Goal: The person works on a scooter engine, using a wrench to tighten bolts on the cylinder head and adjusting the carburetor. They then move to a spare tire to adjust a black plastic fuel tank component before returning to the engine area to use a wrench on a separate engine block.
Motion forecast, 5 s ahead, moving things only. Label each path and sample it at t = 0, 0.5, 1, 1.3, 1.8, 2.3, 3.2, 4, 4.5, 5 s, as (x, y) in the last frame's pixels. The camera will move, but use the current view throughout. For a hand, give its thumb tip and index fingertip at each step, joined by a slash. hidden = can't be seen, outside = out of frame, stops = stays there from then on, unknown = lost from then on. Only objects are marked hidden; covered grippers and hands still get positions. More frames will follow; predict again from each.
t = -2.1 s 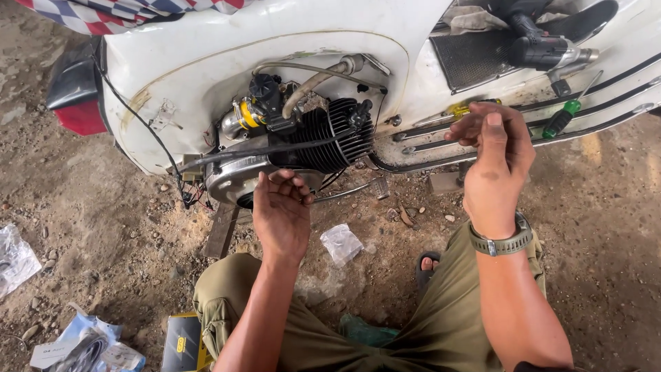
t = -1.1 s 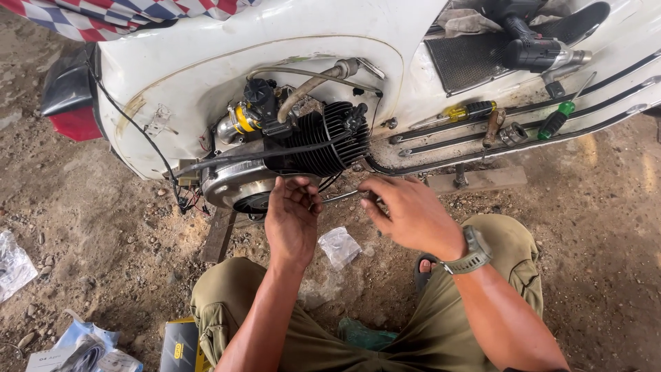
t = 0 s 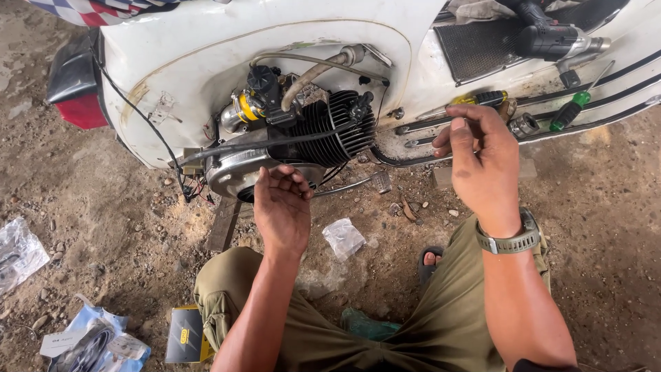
left hand: (258, 172)/(286, 171) (269, 173)/(295, 173) (262, 172)/(290, 174) (262, 173)/(290, 174) (244, 174)/(274, 174) (231, 176)/(258, 175) (241, 173)/(272, 173) (251, 172)/(280, 173) (252, 173)/(282, 171) (255, 172)/(286, 171)
right hand: (461, 120)/(449, 113) (483, 119)/(463, 112) (506, 118)/(488, 114) (516, 117)/(495, 113) (510, 119)/(491, 116) (499, 120)/(482, 117) (490, 122)/(473, 118) (496, 122)/(479, 118) (421, 158)/(402, 153) (388, 187)/(370, 177)

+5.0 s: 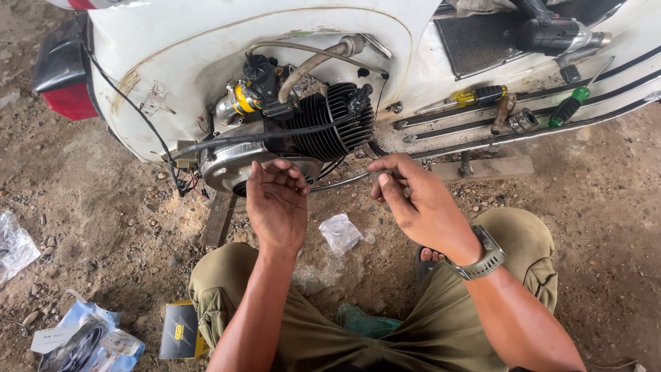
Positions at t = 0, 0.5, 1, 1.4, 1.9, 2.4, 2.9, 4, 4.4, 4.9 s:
left hand: (251, 166)/(283, 165) (252, 166)/(283, 165) (253, 166)/(285, 165) (273, 165)/(301, 167) (277, 127)/(282, 119) (296, 81)/(290, 68) (295, 77)/(288, 70) (284, 80)/(286, 68) (338, 123)/(342, 108) (368, 135)/(375, 125)
right hand: (387, 181)/(368, 172) (383, 185)/(364, 174) (380, 186)/(362, 176) (373, 191)/(358, 178) (378, 150)/(367, 141) (352, 145)/(349, 117) (350, 147)/(351, 111) (340, 154)/(335, 127) (418, 152)/(407, 134) (518, 129)/(521, 119)

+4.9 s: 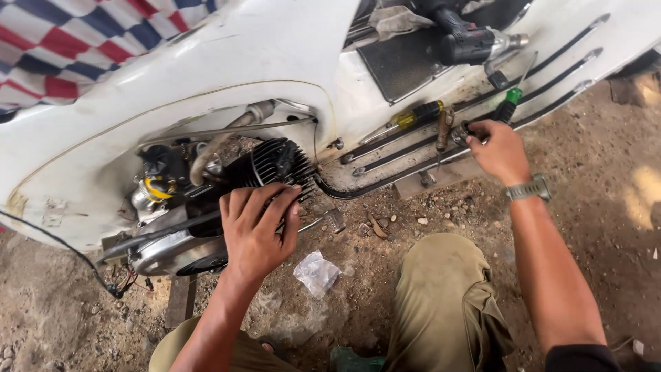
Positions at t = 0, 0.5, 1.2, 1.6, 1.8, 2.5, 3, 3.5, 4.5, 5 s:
short metal pipe fitting: (462, 135) (464, 135) (428, 150) (403, 146) (390, 149) (387, 160) (380, 164) (385, 165) hidden hidden
left hand: (294, 204)/(300, 190) (298, 207)/(304, 197) (303, 204)/(309, 194) (323, 204)/(327, 193) (323, 202)/(327, 191) (316, 206)/(321, 193) (295, 199)/(289, 178) (269, 202)/(268, 182) (205, 206)/(197, 193) (212, 192)/(210, 187)
right hand: (462, 142)/(463, 130) (468, 141)/(469, 137) (442, 155)/(436, 152) (422, 153)/(411, 152) (406, 157)/(398, 156) (386, 166)/(391, 162) (381, 172)/(387, 166) (385, 169)/(393, 163) (290, 154)/(290, 141) (281, 165)/(270, 148)

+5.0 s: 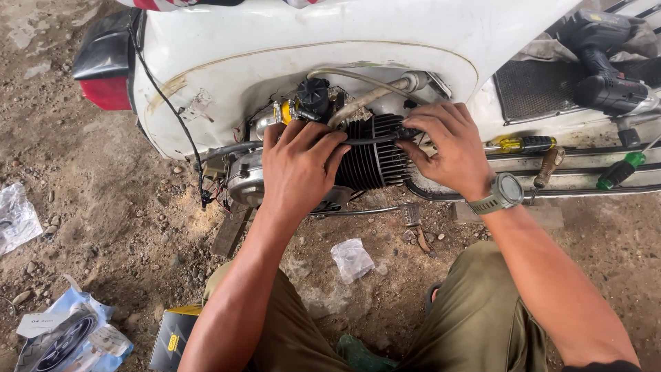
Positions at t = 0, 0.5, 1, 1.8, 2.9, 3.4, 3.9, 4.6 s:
left hand: (344, 141)/(344, 135) (347, 145)/(347, 143) (350, 153)/(342, 145) (342, 150)/(315, 152) (258, 164)/(256, 148) (249, 163)/(248, 150) (249, 157)/(248, 151) (258, 156)/(255, 145)
right hand: (400, 141)/(404, 121) (398, 136)/(391, 126) (399, 133)/(394, 125) (394, 141)/(395, 127) (398, 140)/(402, 128) (408, 148)/(402, 132) (406, 139)/(413, 128) (406, 133)/(421, 129)

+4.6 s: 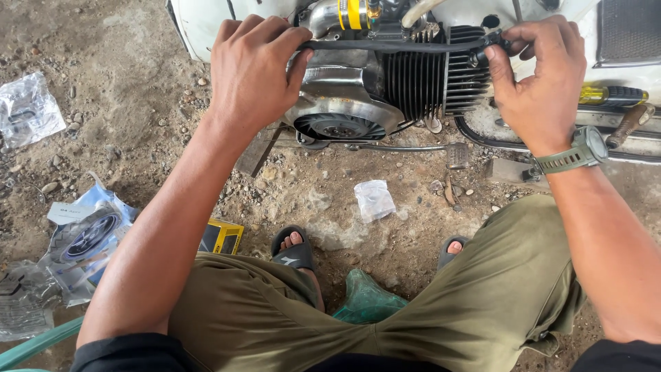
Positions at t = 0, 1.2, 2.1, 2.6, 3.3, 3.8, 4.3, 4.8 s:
left hand: (308, 49)/(307, 34) (321, 52)/(322, 32) outside outside outside outside outside outside
right hand: (490, 44)/(509, 41) (502, 46)/(511, 40) outside unknown

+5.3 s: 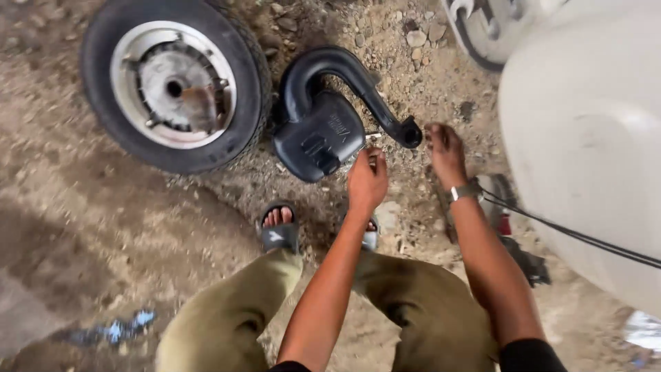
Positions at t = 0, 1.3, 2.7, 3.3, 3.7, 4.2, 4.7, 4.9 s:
black exhaust muffler with curved pipe: (323, 128) (324, 136) (356, 98) (346, 103) (346, 106) (349, 101) stops
silver open-end wrench: (462, 10) (462, 10) (462, 10) (462, 10) (442, 29) (394, 140) (424, 162) (418, 184)
left hand: (380, 154)/(377, 152) (388, 147)/(392, 149) (385, 169)/(375, 160) (370, 175)/(362, 166) (366, 165)/(360, 157) (384, 135)/(385, 117) (420, 157)/(421, 146) (392, 160)/(373, 167)
right hand: (435, 125)/(426, 128) (407, 128)/(403, 137) (401, 166)/(392, 166) (419, 71)/(454, 45) (465, 43)/(463, 38) (394, 161)/(393, 166) (412, 163)/(421, 151) (409, 183)/(409, 176)

